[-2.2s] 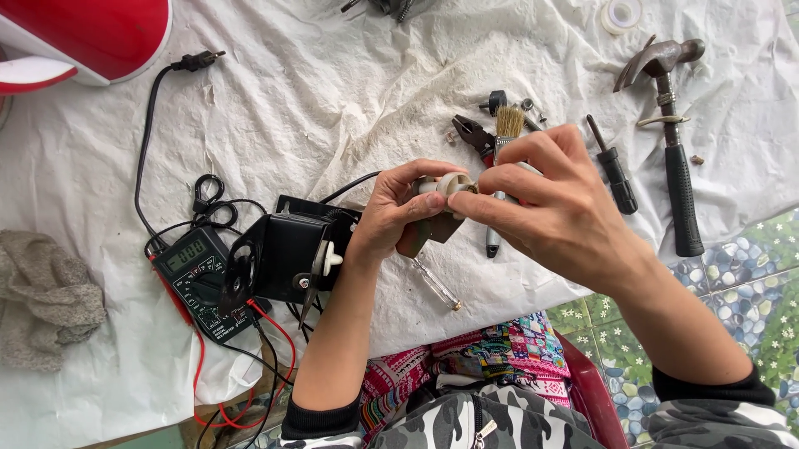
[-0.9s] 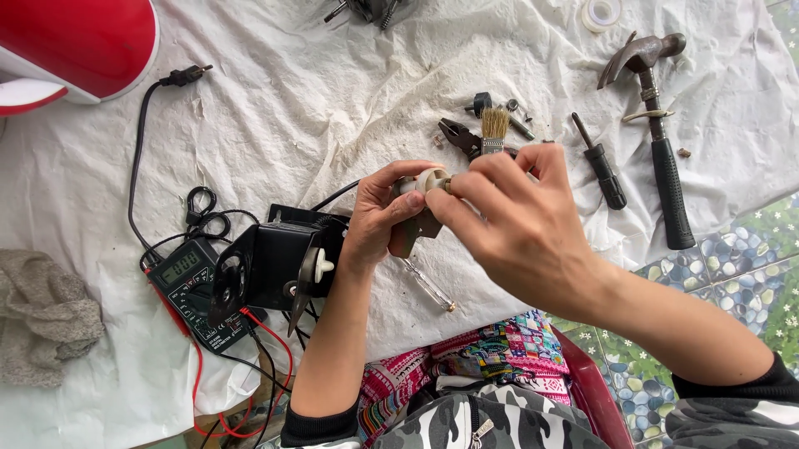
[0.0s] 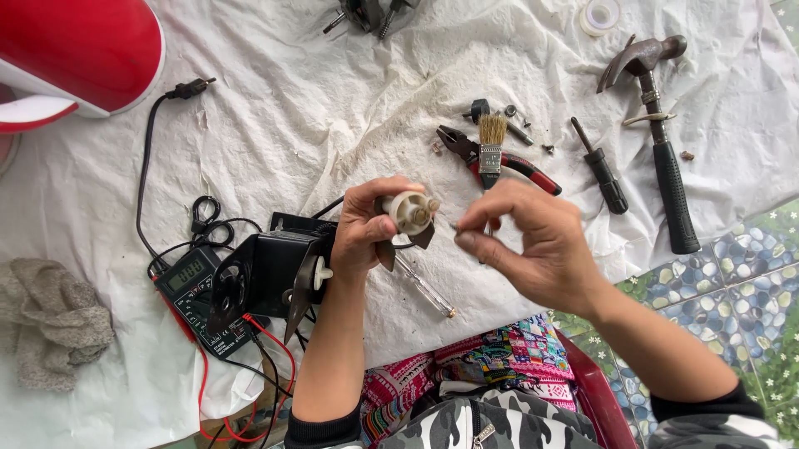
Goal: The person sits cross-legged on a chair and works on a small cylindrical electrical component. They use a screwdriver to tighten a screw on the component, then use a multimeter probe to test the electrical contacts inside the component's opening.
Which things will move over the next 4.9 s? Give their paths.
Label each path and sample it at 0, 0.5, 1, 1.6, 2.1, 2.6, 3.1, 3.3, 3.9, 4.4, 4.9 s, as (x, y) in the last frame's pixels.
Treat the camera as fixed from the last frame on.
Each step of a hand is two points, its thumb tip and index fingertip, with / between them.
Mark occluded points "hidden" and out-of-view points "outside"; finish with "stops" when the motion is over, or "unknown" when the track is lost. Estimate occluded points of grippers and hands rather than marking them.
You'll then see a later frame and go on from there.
white cylindrical component with metal bracket: (407, 213) (412, 237) (416, 239) (432, 244) (437, 240) (433, 233) (439, 229) (442, 230) (442, 233) (450, 238) (452, 239)
left hand: (390, 223)/(414, 191) (403, 263)/(423, 218) (404, 262)/(428, 220) (424, 262)/(444, 224) (429, 260)/(448, 222) (431, 256)/(445, 213) (443, 254)/(449, 208) (448, 254)/(450, 210) (443, 258)/(449, 213) (445, 258)/(455, 217) (449, 258)/(460, 218)
right hand: (457, 237)/(464, 228) (439, 269)/(436, 265) (433, 272)/(434, 270) (446, 276)/(456, 289) (451, 271)/(464, 266) (448, 260)/(459, 253) (458, 249)/(466, 249) (458, 248)/(462, 249) (462, 261)/(467, 252) (473, 257)/(477, 254) (473, 258)/(478, 253)

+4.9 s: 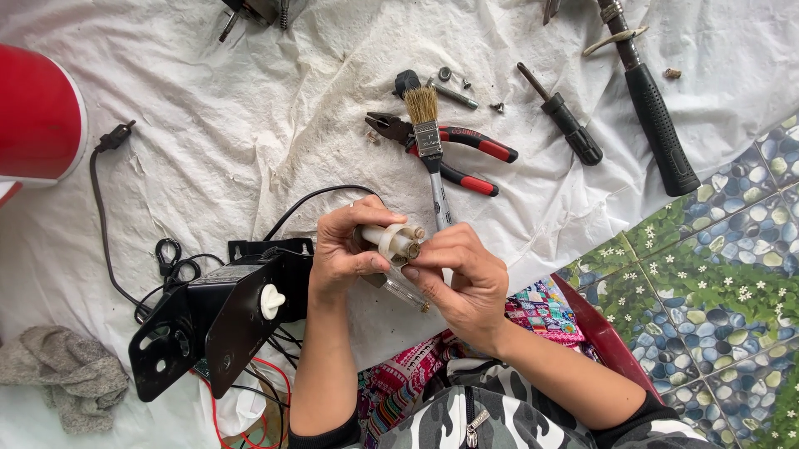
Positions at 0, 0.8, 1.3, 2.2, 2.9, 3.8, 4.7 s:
white cylindrical component with metal bracket: (391, 242) (390, 238) (380, 235) (373, 231) (337, 239) (323, 249) (360, 236)
clear-handled tester screwdriver: (399, 289) (399, 289) (399, 289) (399, 289) (399, 289) (379, 276) (470, 271)
left hand: (388, 265)/(399, 215) (388, 260)/(395, 218) (376, 259)/(385, 215) (371, 252)/(379, 211) (319, 266)/(342, 215) (305, 271)/(338, 222) (361, 255)/(371, 213)
right hand: (408, 263)/(410, 258) (416, 273)/(410, 257) (403, 272)/(398, 258) (387, 285)/(391, 252) (442, 253)/(441, 222) (375, 311)/(377, 274) (488, 284)/(479, 271)

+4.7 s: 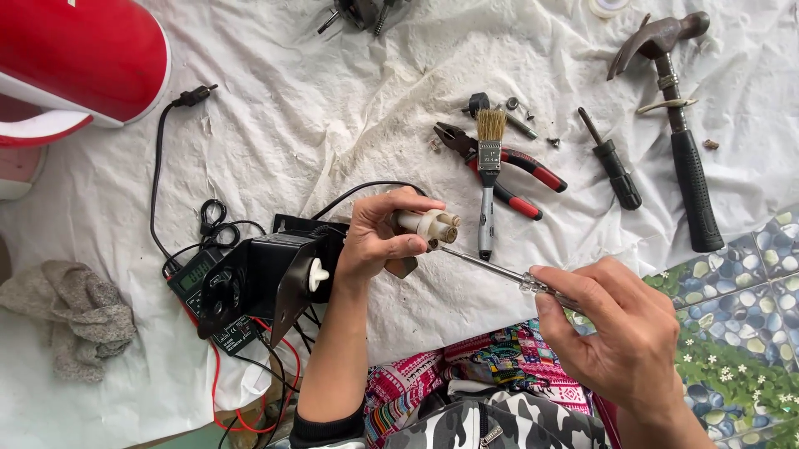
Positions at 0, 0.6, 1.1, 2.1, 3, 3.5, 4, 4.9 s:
white cylindrical component with metal bracket: (424, 226) (427, 226) (431, 229) (439, 237) (444, 235) (442, 234) (445, 225) (421, 213)
clear-handled tester screwdriver: (518, 278) (515, 275) (523, 260) (537, 264) (531, 260) (527, 254) (531, 255) (494, 236)
left hand: (424, 242)/(437, 208) (428, 244)/(436, 209) (436, 248)/(442, 213) (443, 258)/(448, 224) (448, 256)/(452, 221) (450, 252)/(454, 222) (464, 242)/(468, 216) (440, 224)/(453, 201)
right hand: (543, 288)/(538, 275) (546, 282)/(532, 269) (590, 259)/(532, 257) (533, 278)/(555, 272) (536, 270)/(552, 274) (566, 245)/(541, 252) (540, 273)/(535, 250) (547, 223)/(519, 222)

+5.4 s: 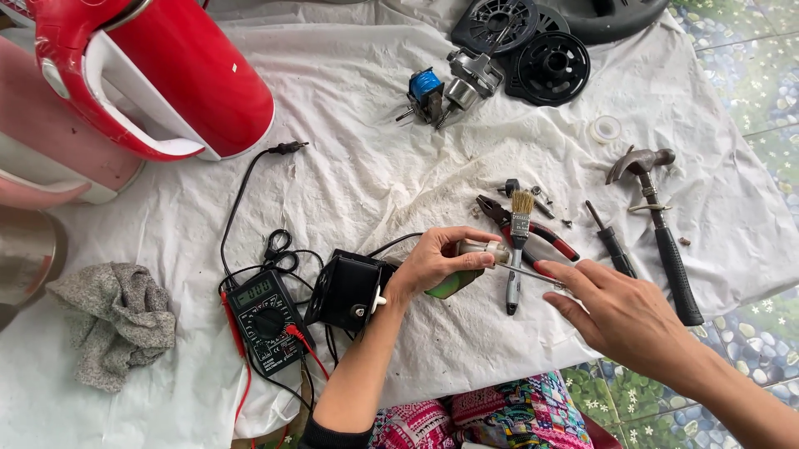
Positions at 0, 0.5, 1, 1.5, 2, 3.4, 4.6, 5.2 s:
clear-handled tester screwdriver: (549, 281) (537, 293) (537, 296) (533, 289) (554, 280) (528, 269) (517, 269) (536, 261)
left hand: (489, 260)/(499, 242) (479, 259)/(493, 243) (476, 267)/(491, 246) (487, 278)/(494, 253) (486, 265)/(492, 247) (489, 256)/(488, 234) (485, 260)/(486, 236) (476, 249)/(479, 233)
right hand: (552, 301)/(540, 264) (557, 320)/(531, 283) (558, 324)/(535, 283) (577, 313)/(545, 285) (584, 271)/(542, 270) (542, 276)/(537, 269) (545, 279)/(521, 262) (561, 249)/(518, 249)

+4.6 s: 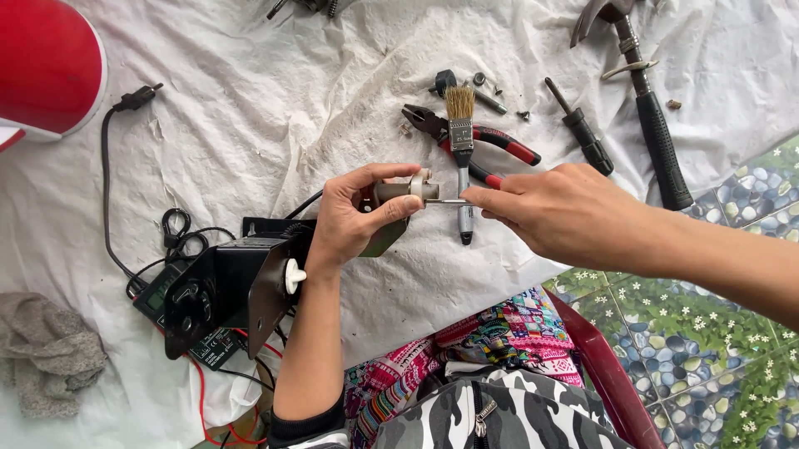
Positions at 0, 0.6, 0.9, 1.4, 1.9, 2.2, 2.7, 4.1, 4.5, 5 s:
white cylindrical component with metal bracket: (404, 192) (399, 190) (403, 192) (403, 196) (402, 198) (401, 194) (397, 187) (391, 186) stops
clear-handled tester screwdriver: (463, 202) (478, 196) (471, 216) (486, 211) (495, 209) (482, 222) (461, 204) (462, 196) stops
left hand: (418, 204)/(416, 171) (406, 191)/(409, 166) (411, 204)/(414, 175) (410, 207)/(410, 178) (409, 204)/(414, 178) (396, 197)/(401, 179) (400, 191)/(406, 166) (397, 190)/(402, 166) (386, 187)/(396, 167) (385, 188)/(395, 165)
right hand: (498, 209)/(467, 191) (507, 173)/(452, 186) (495, 236)/(462, 204) (499, 228)/(461, 207) (526, 208)/(487, 189) (514, 212)/(463, 202) (502, 234)/(464, 191) (518, 209)/(465, 180) (487, 214)/(451, 184) (491, 194)/(440, 182)

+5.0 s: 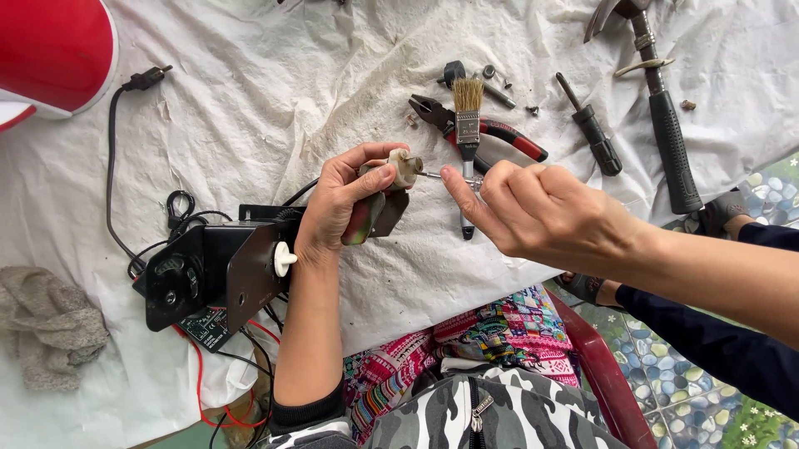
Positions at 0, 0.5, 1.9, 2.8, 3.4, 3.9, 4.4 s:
clear-handled tester screwdriver: (473, 182) (477, 190) (465, 171) (478, 181) (487, 176) stops
right hand: (498, 180)/(447, 166) (486, 210)/(469, 183) (483, 185)/(462, 161) (494, 185)/(465, 183) (493, 196)/(485, 160) (491, 191)/(489, 166) (488, 191)/(487, 161)

